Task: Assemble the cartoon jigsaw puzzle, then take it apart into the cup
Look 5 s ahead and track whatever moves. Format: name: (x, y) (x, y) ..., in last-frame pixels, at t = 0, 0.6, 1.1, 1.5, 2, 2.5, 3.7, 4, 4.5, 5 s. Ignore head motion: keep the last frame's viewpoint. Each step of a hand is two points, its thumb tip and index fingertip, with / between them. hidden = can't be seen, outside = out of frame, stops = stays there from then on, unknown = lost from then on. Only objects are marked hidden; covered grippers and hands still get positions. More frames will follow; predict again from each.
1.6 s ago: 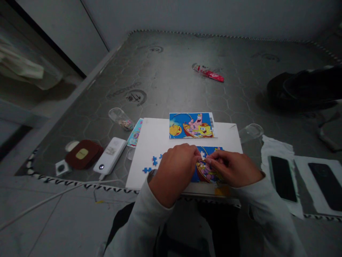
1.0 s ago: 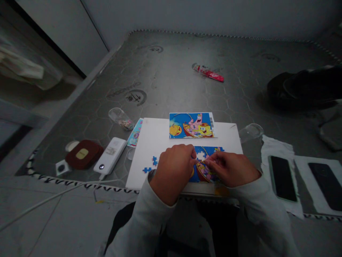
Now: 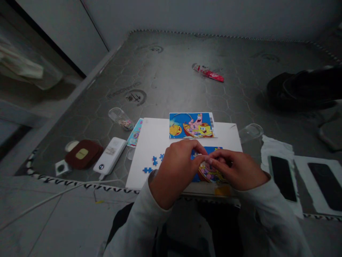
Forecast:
blue puzzle piece with pale streak: (162, 157) (162, 157) (162, 157) (162, 157) (162, 157) (162, 157) (164, 155) (164, 154) (166, 156) (188, 153)
left hand: (206, 156)/(205, 155) (203, 157)/(202, 158) (204, 160)/(202, 158) (205, 161)/(196, 156) (199, 155)/(191, 154) (159, 148)/(157, 149) (162, 156)/(167, 150) (161, 156)/(167, 153) (166, 157)/(164, 153) (188, 151)/(189, 151)
right hand: (207, 159)/(207, 161) (210, 157)/(210, 161) (211, 161)/(213, 160) (209, 161)/(210, 160) (209, 160)/(210, 160) (205, 160)/(209, 159) (211, 155)/(214, 157) (209, 156)/(213, 157) (208, 156)/(212, 158) (202, 157)/(205, 158)

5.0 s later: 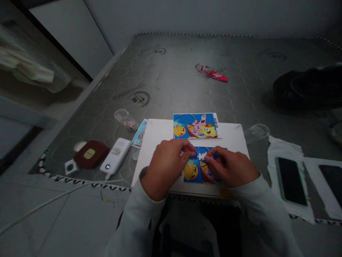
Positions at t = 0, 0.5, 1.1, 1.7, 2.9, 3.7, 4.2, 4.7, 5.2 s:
blue puzzle piece with pale streak: (192, 153) (201, 155) (202, 155) (202, 154) (201, 154) (201, 154) hidden hidden hidden
small blue puzzle piece: (159, 161) (159, 161) (159, 161) (159, 161) (160, 162) (171, 150) (197, 151) (210, 155) (206, 155)
left hand: (192, 152)/(193, 152) (201, 152)/(200, 153) (201, 154)/(200, 152) (200, 154)/(198, 150) (159, 155)/(160, 151) (174, 155)/(174, 150) (195, 149)/(200, 146) (209, 151)/(212, 148) (206, 155)/(204, 156)
right hand: (206, 158)/(209, 158) (209, 156)/(211, 158) (206, 157)/(208, 157) (204, 155)/(207, 155) (208, 156)/(210, 157) (214, 152)/(216, 154) (211, 153)/(210, 154) (211, 158)/(211, 160) (212, 151)/(209, 155)

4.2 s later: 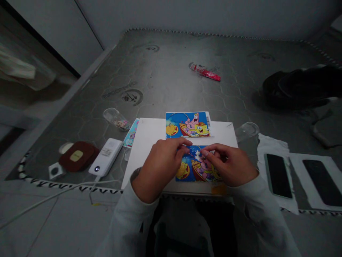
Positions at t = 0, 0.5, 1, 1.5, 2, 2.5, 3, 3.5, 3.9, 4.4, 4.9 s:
small blue puzzle piece: (189, 150) (202, 153) stops
left hand: (187, 148)/(193, 145) (201, 149)/(204, 146) (198, 154)/(196, 155) (196, 152)/(193, 157) (197, 150)/(194, 156) (197, 152)/(192, 155) (197, 157)/(197, 153) (196, 153)/(199, 151) (197, 156)/(197, 150) stops

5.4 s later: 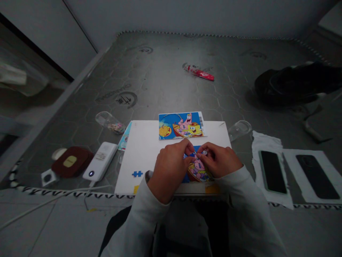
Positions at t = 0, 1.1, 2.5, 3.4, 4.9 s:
small blue puzzle piece: (194, 154) (193, 153) (185, 149) hidden hidden
left hand: (192, 158)/(191, 152) (190, 154)/(192, 152) (185, 148)/(187, 150) (183, 155)/(177, 149) (177, 163)/(173, 157)
right hand: (199, 155)/(199, 154) (194, 160)/(197, 158) (193, 159)/(198, 157) (195, 159)/(198, 155) (194, 167)/(198, 170)

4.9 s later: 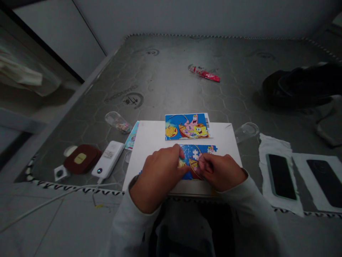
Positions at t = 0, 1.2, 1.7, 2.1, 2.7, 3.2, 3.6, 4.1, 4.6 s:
small blue puzzle piece: hidden (155, 157) (155, 157) (155, 157) (155, 157) (155, 157) (154, 157) (160, 154) (199, 155)
blue puzzle piece with two tabs: hidden (146, 175) (171, 159) (193, 152) (196, 153) stops
left hand: (183, 163)/(179, 158) (142, 175)/(145, 173) (168, 160)/(174, 157) (193, 150)/(194, 151) (195, 151)/(193, 151) (186, 145)/(181, 146) (154, 155)/(154, 150) (160, 154)/(161, 153) (194, 152)/(199, 153)
right hand: (200, 169)/(204, 171) (202, 161)/(211, 164) (205, 159)/(211, 163) (202, 159)/(208, 162) (201, 159)/(206, 162) (200, 159)/(206, 161) (206, 158)/(213, 161) (225, 152)/(234, 155) (203, 159)/(199, 163)

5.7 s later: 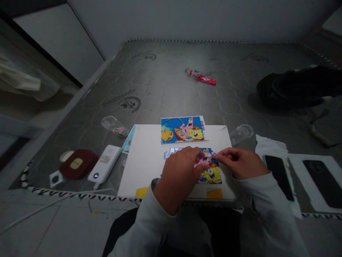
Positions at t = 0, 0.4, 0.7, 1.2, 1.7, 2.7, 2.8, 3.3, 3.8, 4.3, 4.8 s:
dark blue puzzle piece: (163, 177) (163, 177) (163, 177) (163, 177) (162, 175) (159, 170) (162, 166) (207, 167) (216, 160) (220, 154) (217, 153)
left hand: (209, 166)/(203, 159) (209, 165)/(206, 154) (209, 164)/(206, 153) (210, 164)/(206, 153) (199, 159)/(198, 151) (155, 171)/(158, 169) (160, 167)/(161, 165) (206, 172)/(203, 160) (212, 167)/(208, 160) (211, 164)/(207, 155) (211, 165)/(209, 157)
right hand: (212, 152)/(217, 159) (215, 155)/(215, 159) (213, 156)/(215, 160) (213, 156)/(216, 158) (214, 157)/(215, 157) (220, 152)/(221, 153) (218, 152)/(220, 153) (207, 166)/(207, 169) (219, 154)/(219, 158) (221, 148)/(220, 152) (220, 150)/(216, 151)

